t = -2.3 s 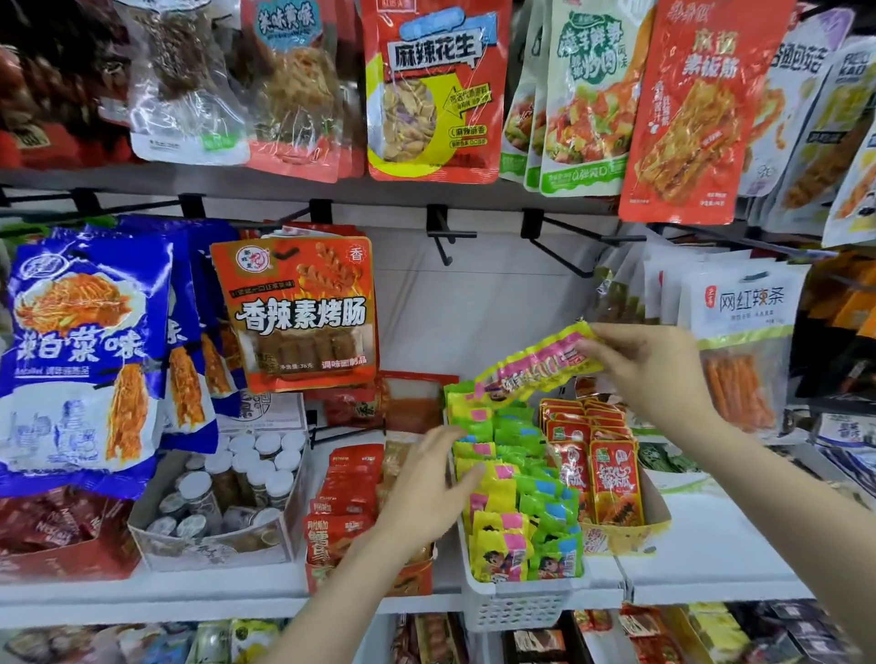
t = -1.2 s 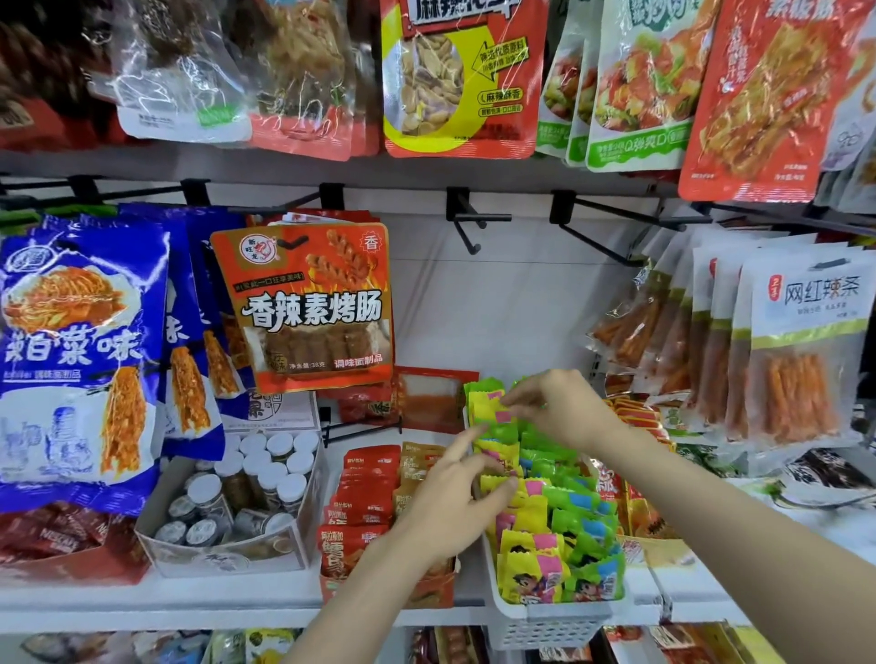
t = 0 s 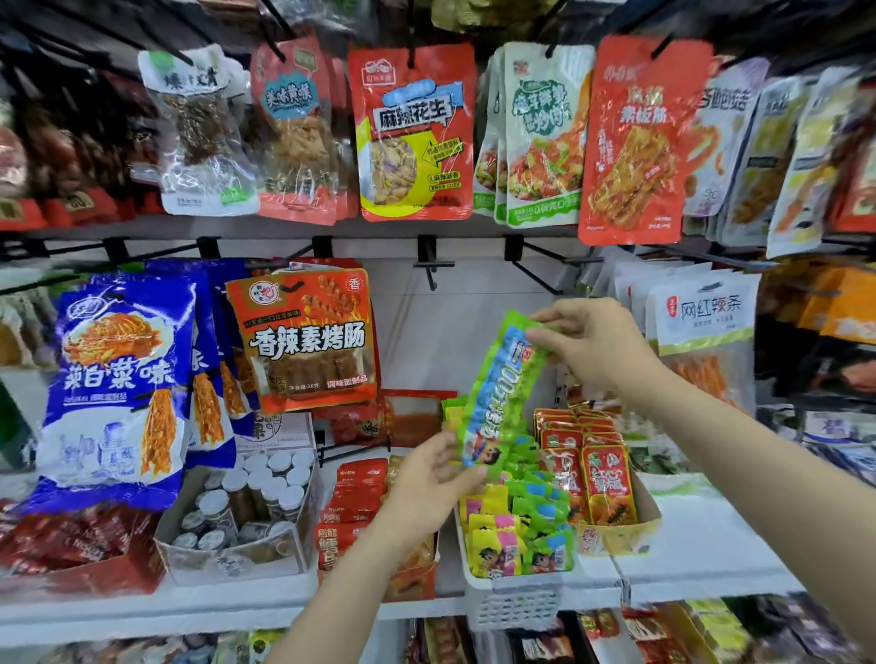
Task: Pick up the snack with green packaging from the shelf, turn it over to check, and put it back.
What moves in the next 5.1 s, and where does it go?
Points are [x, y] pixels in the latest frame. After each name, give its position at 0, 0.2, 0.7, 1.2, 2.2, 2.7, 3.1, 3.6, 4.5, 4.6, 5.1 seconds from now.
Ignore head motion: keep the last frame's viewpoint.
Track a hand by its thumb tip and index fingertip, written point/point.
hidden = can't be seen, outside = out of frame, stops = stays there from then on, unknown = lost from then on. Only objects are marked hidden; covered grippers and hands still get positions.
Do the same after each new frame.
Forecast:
green and blue sausage snack packet: [500, 392] [496, 395] [482, 401] [490, 421] [501, 385] [507, 384] [485, 398] [463, 435] hidden hidden hidden
green and blue sausage snack packet: hidden hidden hidden hidden hidden hidden hidden hidden [474, 422] [478, 414] [484, 372]
left hand: [485, 471]/[477, 445] [466, 469]/[452, 461] [437, 448]/[473, 459] [473, 496]/[471, 464] [428, 463]/[428, 410] [489, 452]/[464, 431] [476, 468]/[469, 458] [476, 466]/[474, 460] [471, 462]/[467, 451] [474, 463]/[473, 451] [459, 421]/[459, 411]
right hand: [526, 333]/[525, 325] [532, 334]/[536, 330] [523, 338]/[519, 329] [515, 387]/[502, 354] [537, 361]/[534, 329] [528, 361]/[526, 339] [504, 370]/[505, 348] [465, 439]/[457, 415] [487, 399]/[493, 399] [490, 381]/[496, 380] [516, 328]/[520, 333]

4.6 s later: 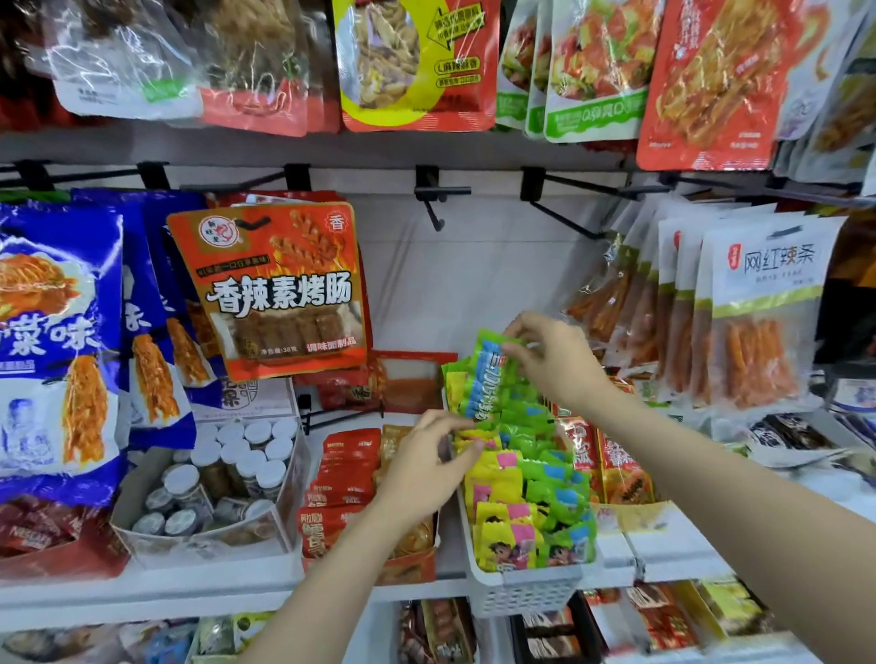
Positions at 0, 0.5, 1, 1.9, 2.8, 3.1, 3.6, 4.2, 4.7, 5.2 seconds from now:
green and blue sausage snack packet: [487, 383] [496, 335] [485, 351] [507, 340] [495, 359] [506, 375] [544, 331] [469, 403] hidden hidden
left hand: [482, 440]/[480, 425] [465, 392]/[466, 381] [434, 404]/[423, 415] [459, 420]/[434, 400] [461, 413]/[459, 386] [424, 432]/[464, 382] [493, 417]/[475, 387] [470, 431]/[472, 425] [475, 433]/[474, 424] [469, 428]/[460, 404]
right hand: [502, 345]/[509, 345] [535, 283]/[539, 288] [544, 294]/[545, 294] [546, 298]/[545, 268] [543, 318]/[557, 293] [572, 292]/[545, 316] [575, 307]/[573, 294] [470, 411]/[467, 388] [473, 398]/[473, 380] [535, 298]/[540, 296]

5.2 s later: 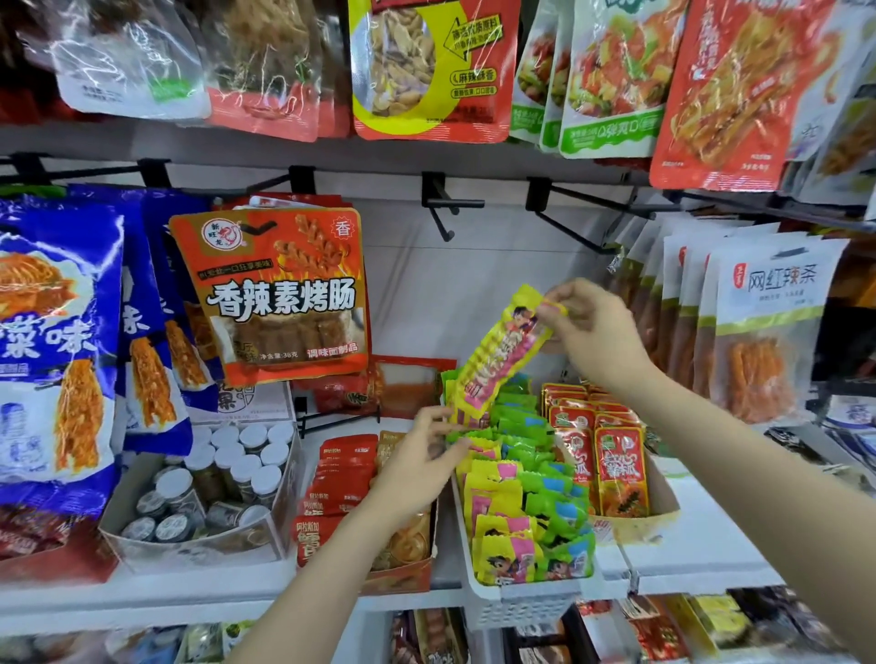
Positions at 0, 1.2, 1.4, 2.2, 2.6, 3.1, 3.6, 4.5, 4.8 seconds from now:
yellow and pink sausage snack packet: [502, 352] [509, 370] [507, 367] [514, 380] [509, 366] [538, 337] [514, 367] [513, 375] [470, 406]
left hand: [469, 439]/[460, 413] [461, 433]/[495, 421] [454, 432]/[500, 429] [492, 484]/[462, 419] [466, 429]/[468, 404] [449, 424]/[448, 384] [488, 440]/[473, 432] [484, 441]/[477, 428] [478, 444]/[475, 431]
right hand: [539, 310]/[545, 309] [560, 295]/[560, 297] [563, 295]/[563, 299] [552, 329]/[549, 283] [555, 326]/[542, 302] [571, 325]/[575, 293] [536, 344]/[536, 325] [529, 356]/[528, 339] [471, 411]/[467, 383]

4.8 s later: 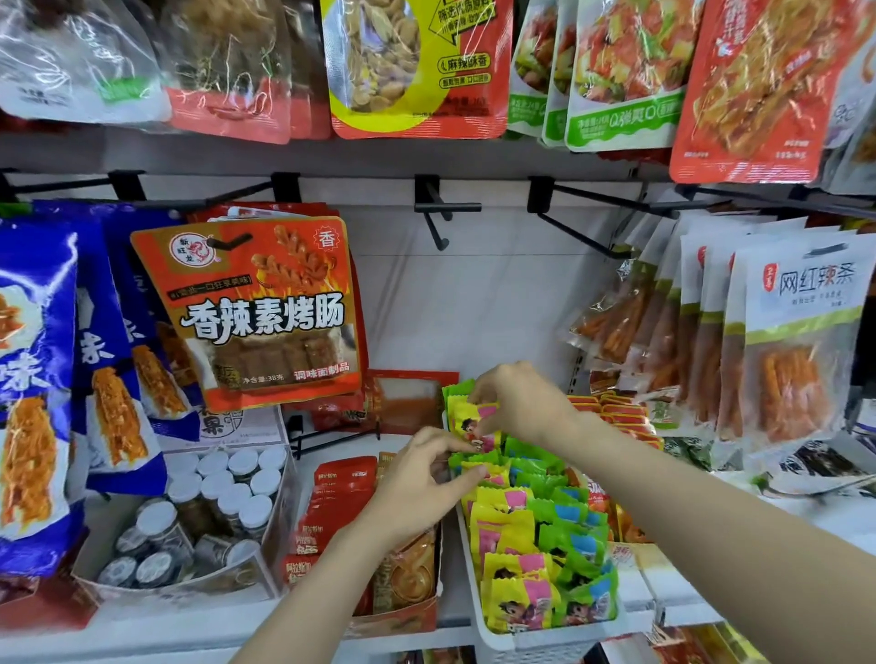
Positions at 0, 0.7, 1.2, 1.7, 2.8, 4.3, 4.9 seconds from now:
yellow and pink sausage snack packet: hidden hidden hidden [526, 366] [509, 396] [503, 369] [537, 344]
left hand: [484, 468]/[479, 452] [483, 473]/[473, 464] [483, 475]/[472, 451] [477, 457]/[470, 432] [421, 446]/[476, 444] [458, 424]/[438, 385] [485, 425]/[477, 414]
right hand: [475, 430]/[470, 399] [504, 391]/[500, 391] [474, 425]/[475, 415] [558, 324]/[567, 320] [564, 321]/[566, 301] [566, 327]/[553, 287] [574, 329]/[567, 314]

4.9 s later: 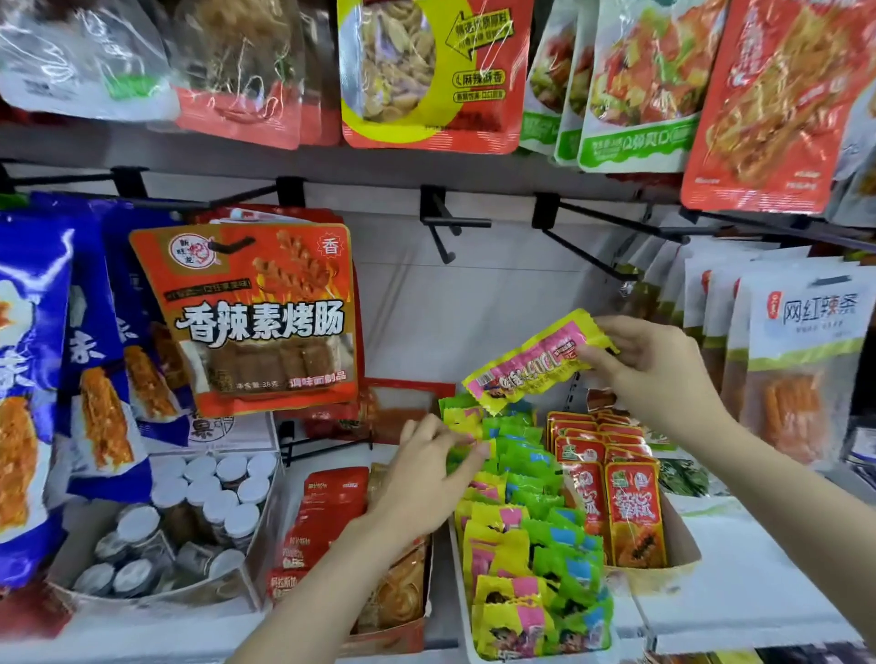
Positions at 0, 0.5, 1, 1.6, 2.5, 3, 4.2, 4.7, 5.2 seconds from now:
yellow and pink sausage snack packet: [538, 361] [489, 420] [470, 421] [467, 438] hidden hidden hidden hidden hidden
yellow and pink sausage snack packet: hidden hidden hidden hidden hidden hidden [516, 416] [523, 426] [530, 446]
left hand: [482, 441]/[473, 429] [481, 478]/[483, 478] [480, 475]/[480, 479] [474, 478]/[478, 469] [474, 484]/[476, 466] [468, 485]/[474, 468] [453, 473]/[447, 471] [503, 521]/[509, 506] [521, 598]/[454, 469]
right hand: [575, 347]/[570, 332] [502, 396]/[497, 377] [479, 388]/[467, 372] [473, 427]/[464, 411] [482, 421]/[475, 413] [462, 443]/[462, 432] [561, 344]/[572, 339] [563, 340]/[550, 338] [570, 375]/[554, 339]

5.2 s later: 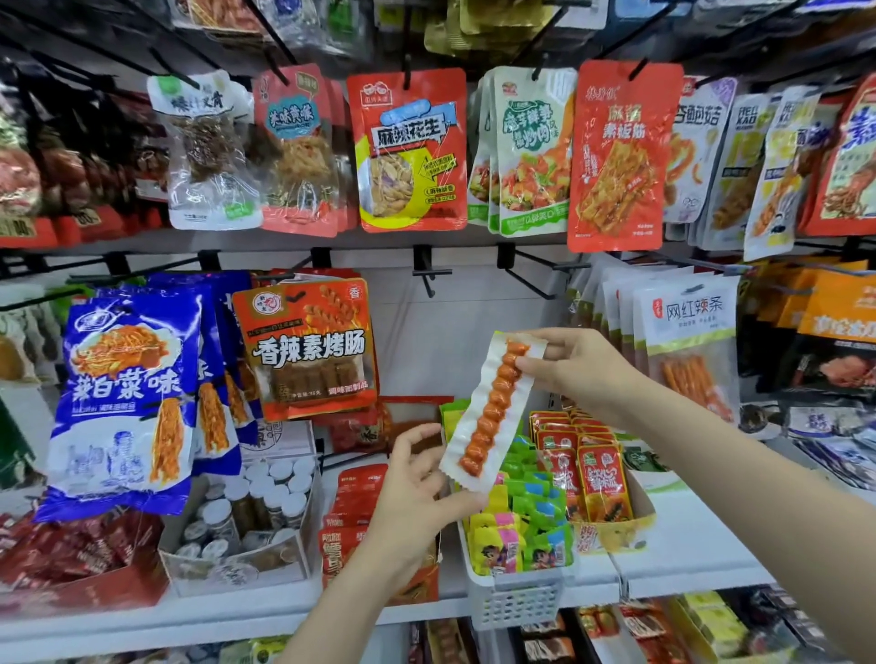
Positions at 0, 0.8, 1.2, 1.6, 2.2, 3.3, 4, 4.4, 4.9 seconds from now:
yellow and pink sausage snack packet: [493, 409] [468, 398] [502, 351] [504, 360] [460, 418] hidden hidden hidden hidden
yellow and pink sausage snack packet: hidden hidden hidden hidden hidden hidden [513, 366] [499, 388] [490, 389]
left hand: [490, 500]/[446, 432] [458, 429]/[451, 423] [434, 414]/[433, 393] [463, 429]/[462, 430] [463, 449]/[469, 454] [464, 454]/[467, 450] [469, 432]/[455, 423] [473, 432]/[483, 429] [459, 424]/[483, 421]
right hand: [515, 362]/[505, 340] [504, 351]/[501, 330] [520, 341]/[520, 331] [526, 350]/[525, 337] [460, 413]/[463, 409] [465, 434]/[470, 421] [544, 335]/[539, 333] [535, 331]/[532, 330] [524, 334]/[509, 333]

